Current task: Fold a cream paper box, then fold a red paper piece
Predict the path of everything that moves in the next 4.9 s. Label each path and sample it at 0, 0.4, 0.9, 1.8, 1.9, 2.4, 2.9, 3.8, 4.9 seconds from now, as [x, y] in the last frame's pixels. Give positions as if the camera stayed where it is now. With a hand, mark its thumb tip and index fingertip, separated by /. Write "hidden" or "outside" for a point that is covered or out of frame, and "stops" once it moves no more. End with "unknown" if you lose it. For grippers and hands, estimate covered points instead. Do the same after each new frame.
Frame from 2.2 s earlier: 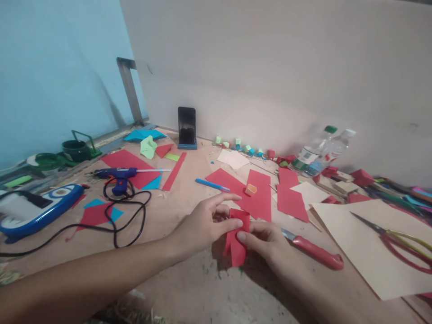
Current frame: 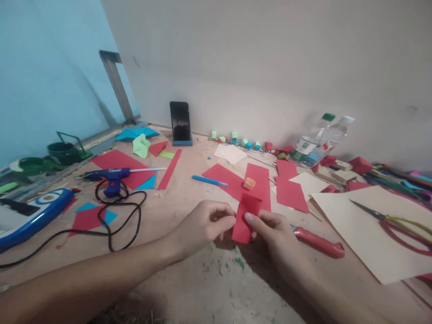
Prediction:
small red paper square: [246, 219] [243, 223] [244, 231] [243, 234] [243, 234] [243, 238] [243, 232] [242, 223] [243, 211]
left hand: [241, 223]/[237, 231] [242, 227]/[233, 238] [243, 230]/[227, 241] [239, 220]/[229, 237] [240, 220]/[231, 238] [241, 223]/[228, 241] [241, 218]/[229, 237] [241, 214]/[232, 231] [243, 213]/[229, 230]
right hand: [243, 212]/[246, 233] [243, 213]/[247, 235] [242, 216]/[245, 236] [242, 218]/[240, 235] [245, 216]/[241, 234] [252, 212]/[247, 234] [248, 216]/[245, 240] [244, 222]/[249, 249] [241, 222]/[240, 248]

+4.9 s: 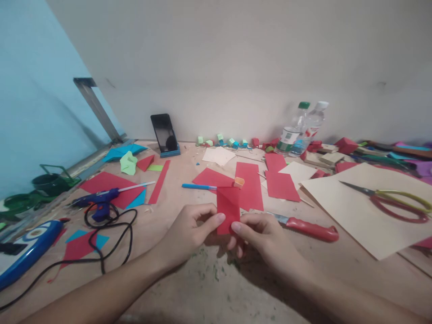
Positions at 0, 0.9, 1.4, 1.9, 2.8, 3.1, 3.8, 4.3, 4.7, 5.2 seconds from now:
small red paper square: [228, 211] [230, 215] [227, 217] [223, 219] [230, 218] [225, 212] [226, 230] [225, 256] [217, 229] [221, 238]
left hand: [227, 213]/[217, 232] [231, 219]/[227, 231] [224, 211]/[219, 223] [231, 218]/[223, 213] [227, 211]/[225, 211] [229, 213]/[228, 210] [226, 212]/[221, 225] [232, 229]/[229, 233] [216, 202]/[212, 211] [226, 211]/[221, 219]
right hand: [227, 222]/[230, 248] [229, 219]/[242, 246] [231, 220]/[234, 220] [224, 231]/[222, 213] [230, 217]/[225, 218] [239, 204]/[227, 215] [228, 218]/[232, 230] [223, 234]/[235, 254] [227, 229]/[233, 251] [226, 225]/[222, 222]

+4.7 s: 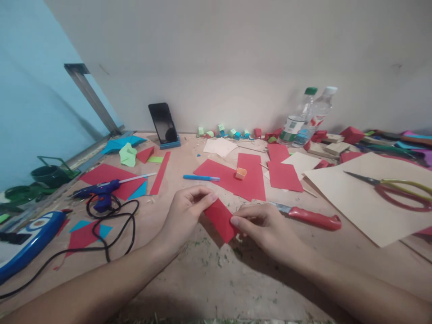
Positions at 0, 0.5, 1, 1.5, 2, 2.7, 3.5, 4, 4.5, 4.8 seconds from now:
small red paper square: [220, 219] [224, 228] [239, 206] [227, 205] [227, 203] [226, 202] [235, 207] [235, 213] [227, 214] [233, 220]
left hand: [218, 192]/[215, 201] [229, 201]/[223, 209] [237, 213]/[234, 221] [233, 209]/[228, 216] [236, 211]/[228, 214] [236, 209]/[225, 213] [228, 206]/[226, 204] [223, 201]/[223, 200] [226, 203]/[221, 186] [232, 211]/[229, 195]
right hand: [230, 219]/[236, 240] [229, 215]/[225, 212] [242, 197]/[244, 193] [228, 218]/[227, 190] [226, 220]/[227, 192] [226, 222]/[226, 193] [241, 211]/[230, 200] [239, 209]/[233, 200] [242, 210]/[234, 204] [228, 214]/[231, 227]

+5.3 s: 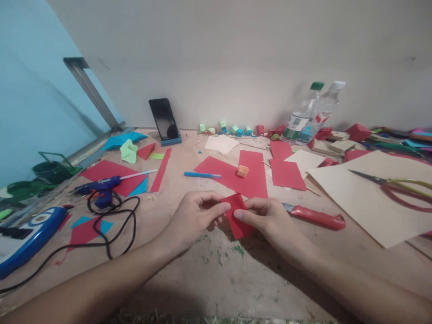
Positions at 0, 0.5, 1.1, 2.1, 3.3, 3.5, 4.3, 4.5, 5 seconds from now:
small red paper square: [236, 217] [237, 217] [237, 227] [234, 254] [233, 212] [237, 202] [231, 207] [230, 205] [238, 204]
left hand: [233, 206]/[231, 211] [233, 206]/[231, 211] [234, 212]/[232, 218] [239, 221]/[229, 233] [233, 199]/[228, 203] [238, 207]/[235, 207] [238, 210]/[226, 213] [239, 209]/[225, 213] [229, 201]/[226, 194]
right hand: [230, 211]/[230, 220] [231, 212]/[231, 220] [233, 207]/[232, 221] [225, 228]/[239, 251] [237, 205]/[239, 216] [241, 197]/[239, 200] [230, 215]/[220, 199] [227, 225]/[220, 197] [239, 205]/[230, 200]

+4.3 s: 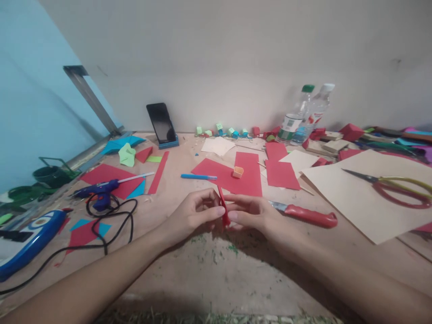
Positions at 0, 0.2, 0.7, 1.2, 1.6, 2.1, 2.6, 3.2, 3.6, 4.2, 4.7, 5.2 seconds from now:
small red paper square: [223, 206] [223, 205] [231, 204] [229, 203] [229, 204] [216, 217] [210, 234] [211, 226] stops
left hand: [230, 209]/[220, 212] [231, 209]/[219, 213] [222, 201]/[219, 194] [226, 200]/[222, 198] [228, 201]/[226, 200] [207, 204]/[200, 195] [202, 218]/[201, 215] [200, 226]/[200, 225] [203, 246]/[210, 248] [198, 252]/[210, 248] [195, 242]/[207, 248] [196, 244]/[209, 245]
right hand: [222, 214]/[214, 199] [219, 223]/[214, 197] [231, 204]/[224, 200] [232, 202]/[226, 200] [232, 201]/[225, 198] [250, 205]/[243, 202] [246, 244]/[223, 245] [232, 235]/[223, 245] [231, 237]/[225, 238] [228, 247]/[220, 236] [226, 248]/[219, 237] [226, 255]/[216, 238]

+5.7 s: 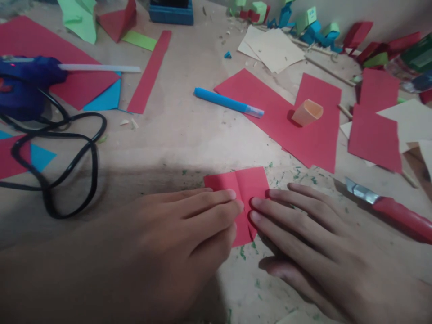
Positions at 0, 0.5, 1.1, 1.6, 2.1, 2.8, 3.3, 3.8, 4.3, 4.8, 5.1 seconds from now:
small red paper square: [241, 206] [241, 206] [242, 203] [248, 201] [253, 205] [253, 207] [252, 205] [250, 203] stops
left hand: [222, 241]/[237, 236] [242, 285]/[249, 239] [238, 290]/[249, 240] [240, 290]/[254, 242] [228, 260]/[243, 242] [229, 265]/[248, 240] [230, 260]/[253, 241] [229, 263]/[252, 241] [231, 270]/[253, 240] [236, 270]/[252, 239] [237, 281]/[255, 237]
right hand: [265, 257]/[250, 220] [265, 257]/[249, 218] [278, 231]/[259, 203] [290, 211]/[277, 186] [306, 221]/[288, 209] [292, 237]/[279, 228] [282, 242]/[268, 231] [271, 253]/[259, 223] [268, 253]/[256, 225] [276, 259]/[264, 239] [281, 275]/[264, 247]

